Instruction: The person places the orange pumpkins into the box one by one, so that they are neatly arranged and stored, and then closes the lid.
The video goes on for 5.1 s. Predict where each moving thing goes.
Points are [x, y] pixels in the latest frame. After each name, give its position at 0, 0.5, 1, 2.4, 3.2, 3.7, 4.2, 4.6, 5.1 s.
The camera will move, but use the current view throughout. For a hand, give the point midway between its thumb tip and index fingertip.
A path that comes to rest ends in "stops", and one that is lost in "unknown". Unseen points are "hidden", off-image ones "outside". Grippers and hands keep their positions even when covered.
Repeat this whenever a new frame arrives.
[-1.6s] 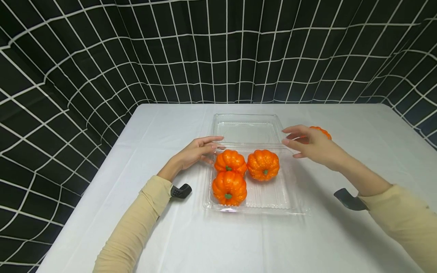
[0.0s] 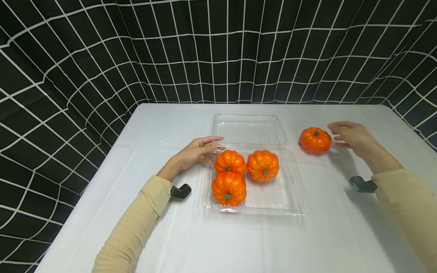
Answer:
orange pumpkin: [315, 140] [315, 140] [317, 141] [322, 141] [319, 140] [318, 143] [311, 145] [307, 148] [293, 165]
right hand: [336, 124] [329, 125] [325, 129] [329, 135] [333, 135] [330, 141] [319, 141] [315, 147] [301, 164]

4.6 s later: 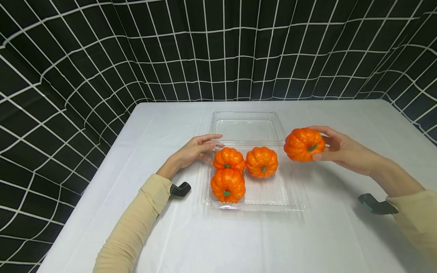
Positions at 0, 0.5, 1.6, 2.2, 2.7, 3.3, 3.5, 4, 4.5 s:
orange pumpkin: [305, 145] [290, 162] [272, 185] [267, 186] stops
left hand: [222, 141] [222, 141] [222, 141] [223, 141] [223, 141] [222, 141] [222, 140] [213, 134] [216, 138]
right hand: [313, 144] [299, 161] [281, 184] [275, 187] [273, 188] [284, 157] [292, 139] [296, 134] [292, 139]

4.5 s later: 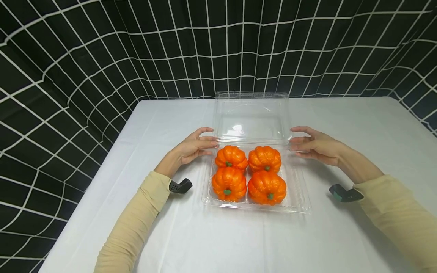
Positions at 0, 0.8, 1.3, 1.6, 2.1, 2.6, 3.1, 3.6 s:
clear plastic clamshell box: [255, 170] [257, 165] [258, 166] [258, 166] [254, 151] [252, 148] stops
left hand: [218, 137] [214, 136] [218, 134] [218, 132] [214, 125] [213, 125] [213, 160] [216, 167]
right hand: [296, 138] [297, 139] [298, 141] [298, 138] [303, 158] [303, 163] stops

